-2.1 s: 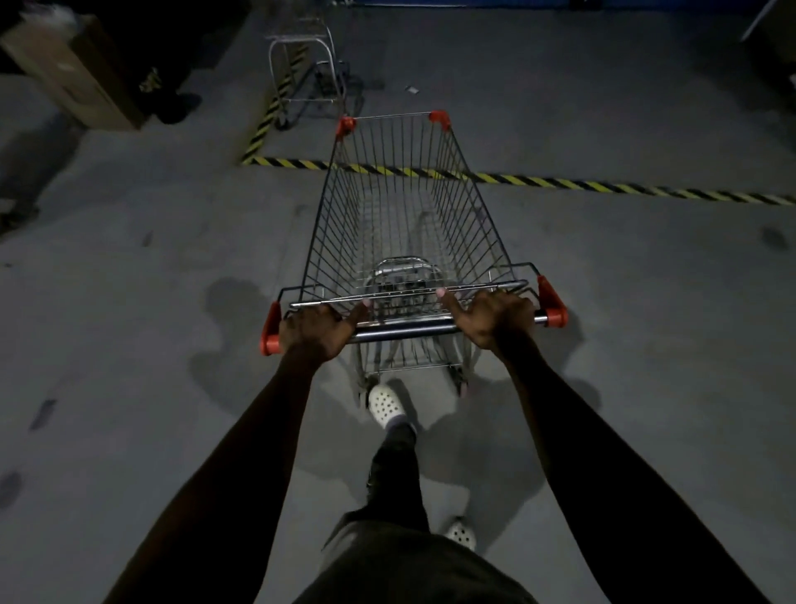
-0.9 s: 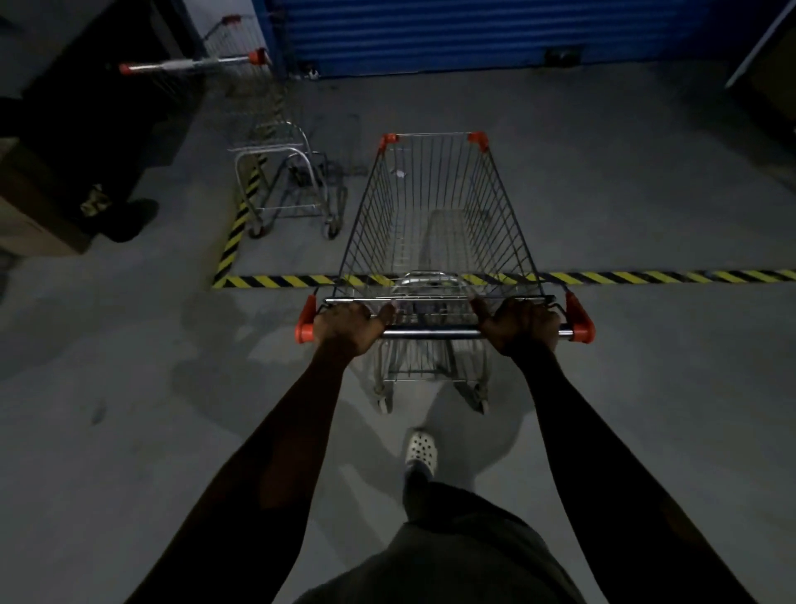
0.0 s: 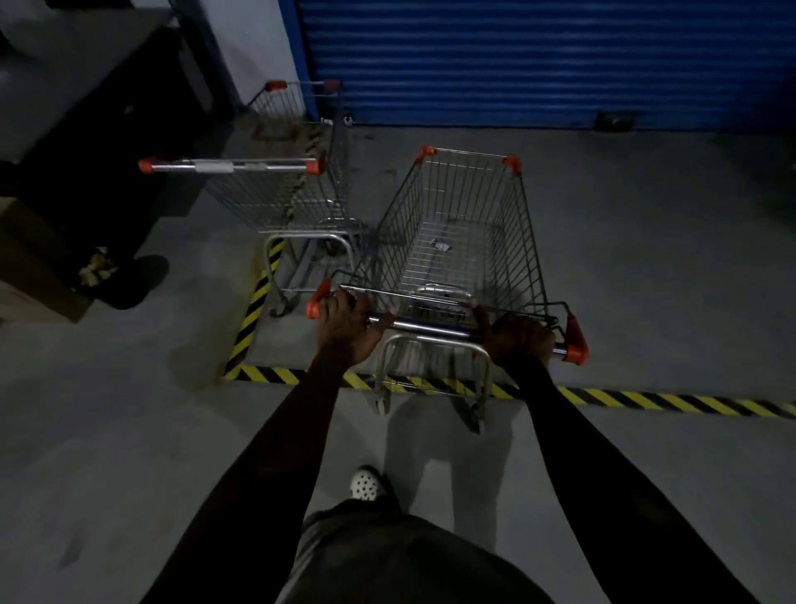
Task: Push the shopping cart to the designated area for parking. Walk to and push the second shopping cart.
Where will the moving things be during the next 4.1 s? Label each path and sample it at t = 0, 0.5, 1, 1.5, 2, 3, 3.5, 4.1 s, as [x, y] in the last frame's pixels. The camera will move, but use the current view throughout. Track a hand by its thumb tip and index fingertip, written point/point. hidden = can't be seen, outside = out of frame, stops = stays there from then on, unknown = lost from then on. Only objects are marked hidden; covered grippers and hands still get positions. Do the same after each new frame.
wire shopping cart with two red front corners: [455, 249] [434, 168] [460, 114] [465, 79] [463, 78] [327, 240] hidden hidden
left hand: [394, 314]/[364, 316] [387, 239]/[368, 243] [401, 175]/[382, 180] [422, 149]/[416, 149] [420, 138]/[414, 134] [199, 489]/[212, 498] outside outside
right hand: [471, 298]/[499, 340] [465, 240]/[483, 273] [478, 193]/[486, 206] [434, 145]/[452, 166] [421, 156]/[438, 145] [229, 436]/[219, 427] outside outside

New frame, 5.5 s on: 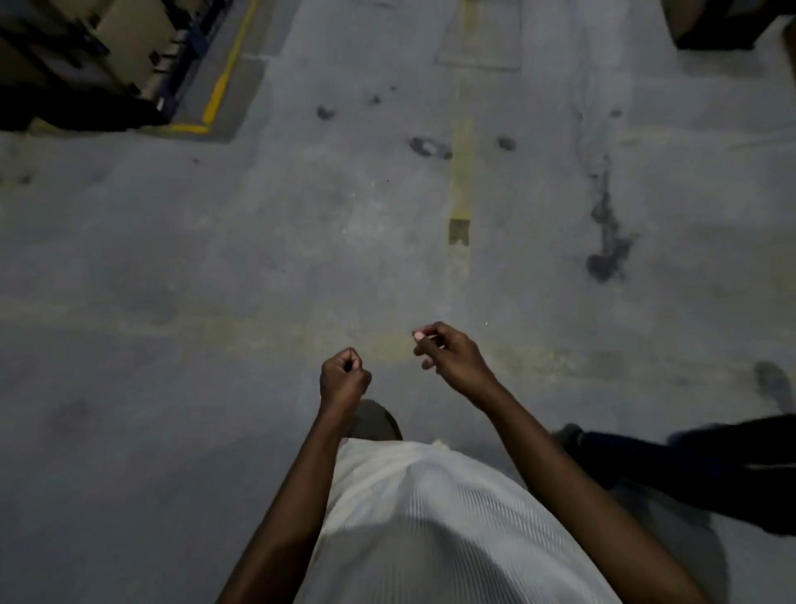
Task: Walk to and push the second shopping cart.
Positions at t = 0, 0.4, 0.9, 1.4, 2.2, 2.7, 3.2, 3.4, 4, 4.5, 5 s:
left hand: [362, 383]/[356, 375] [395, 186]/[389, 174] [432, 51]/[429, 33] outside outside outside outside outside outside outside outside
right hand: [419, 335]/[416, 339] [434, 159]/[432, 166] [484, 37]/[480, 41] outside outside outside outside outside outside outside outside

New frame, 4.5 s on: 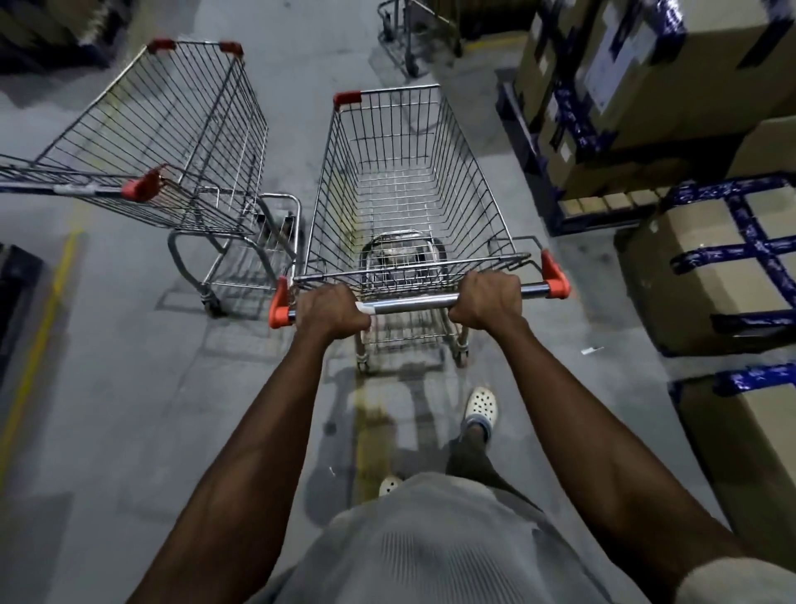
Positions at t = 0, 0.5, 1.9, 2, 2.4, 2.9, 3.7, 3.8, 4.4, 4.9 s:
wire shopping cart with one red front corner: [400, 205] [387, 173] [365, 168] [366, 172] [366, 191] [352, 231] [300, 297] [292, 305] [239, 343] [192, 361]
left hand: [365, 318]/[345, 313] [368, 237]/[348, 246] [376, 231]/[357, 235] [382, 236]/[362, 243] [392, 285]/[373, 292] [405, 379]/[382, 386] [380, 500]/[357, 513] [371, 512]/[348, 521] [363, 510]/[317, 560] [291, 505]/[264, 578]
right hand: [454, 304]/[474, 289] [440, 227]/[456, 214] [441, 208]/[458, 193] [442, 219]/[461, 200] [465, 258]/[481, 245] [484, 333]/[498, 318] [457, 417]/[471, 402] [447, 425]/[459, 407] [388, 488]/[407, 415] [318, 479]/[349, 412]

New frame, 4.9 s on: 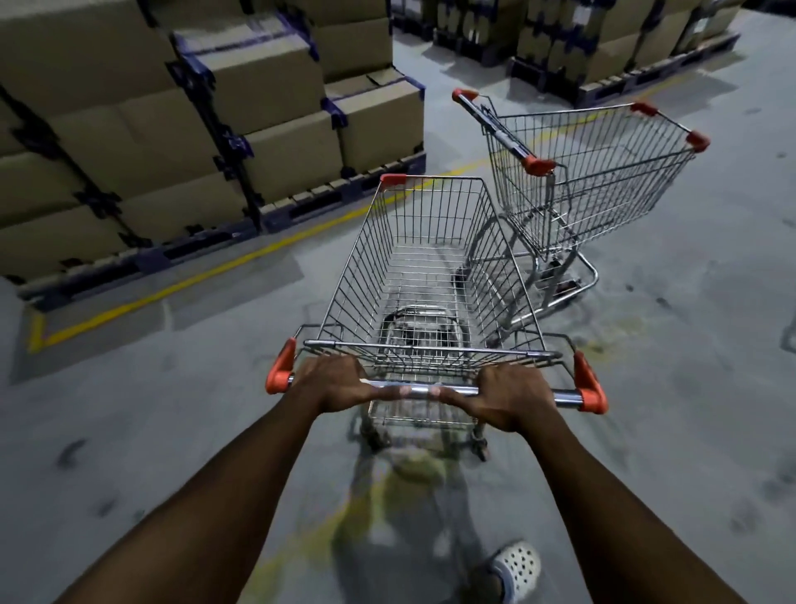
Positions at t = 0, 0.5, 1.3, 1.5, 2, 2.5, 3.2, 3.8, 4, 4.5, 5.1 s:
wire shopping cart with one red front corner: [429, 280] [383, 229] [295, 161] [263, 148] [188, 123] [114, 131] outside outside outside outside outside
left hand: [406, 388]/[348, 397] [371, 310]/[322, 332] [312, 219]/[279, 252] [283, 200]/[254, 235] [219, 167]/[200, 204] [164, 167]/[154, 205] outside outside outside outside outside
right hand: [436, 397]/[492, 402] [394, 315]/[447, 324] [334, 216]/[376, 216] [304, 197]/[344, 196] [237, 159]/[273, 162] [177, 158]/[214, 154] [3, 211]/[49, 207] outside outside outside outside

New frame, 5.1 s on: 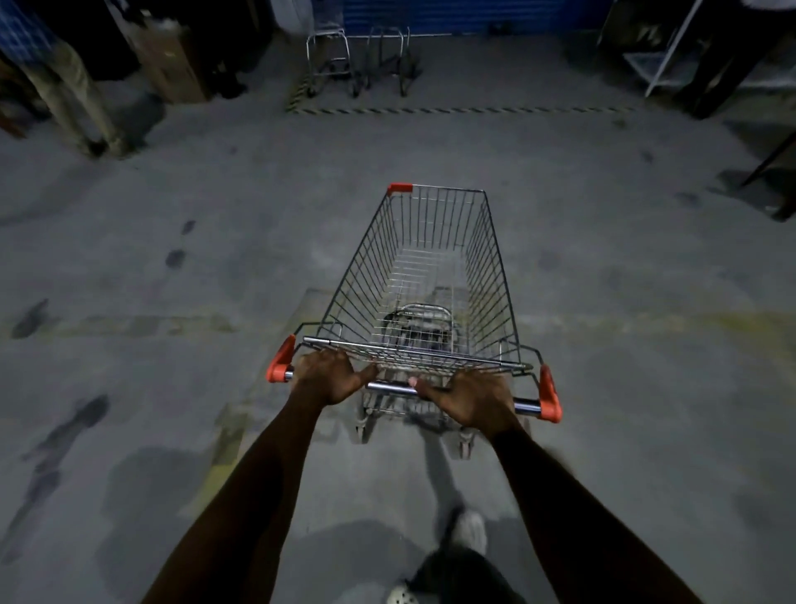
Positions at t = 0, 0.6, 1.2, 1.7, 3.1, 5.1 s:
wire shopping cart with one red front corner: [428, 286] [433, 141] [407, 68] [404, 33] outside outside
left hand: [381, 369]/[338, 374] [408, 193]/[381, 209] [386, 108]/[368, 123] [381, 65]/[366, 80] outside/[381, 7] outside
right hand: [412, 387]/[463, 405] [429, 186]/[458, 214] [400, 97]/[427, 126] [391, 57]/[414, 80] outside/[412, 7] outside

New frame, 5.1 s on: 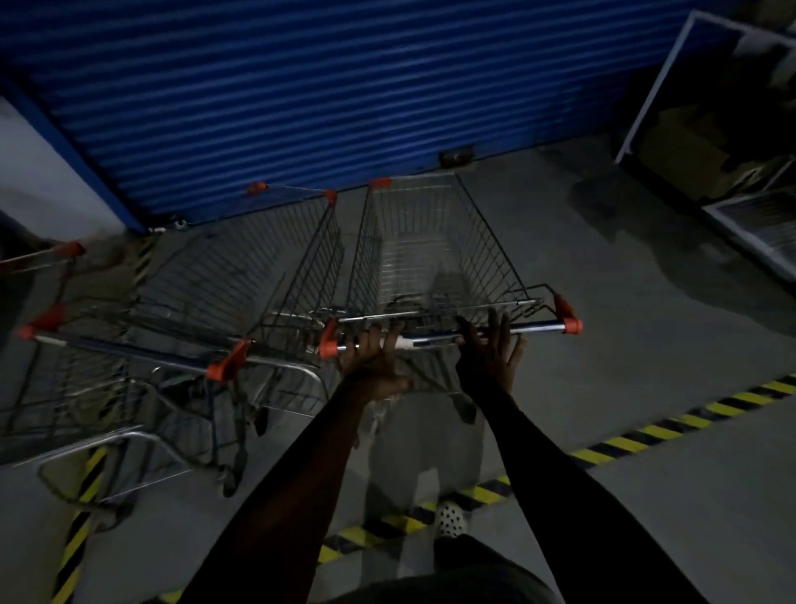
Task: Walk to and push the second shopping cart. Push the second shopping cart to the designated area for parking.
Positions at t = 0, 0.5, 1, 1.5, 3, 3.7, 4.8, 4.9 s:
wire shopping cart with one red front corner: [425, 262] [408, 261] [408, 261] [408, 261] hidden hidden hidden hidden

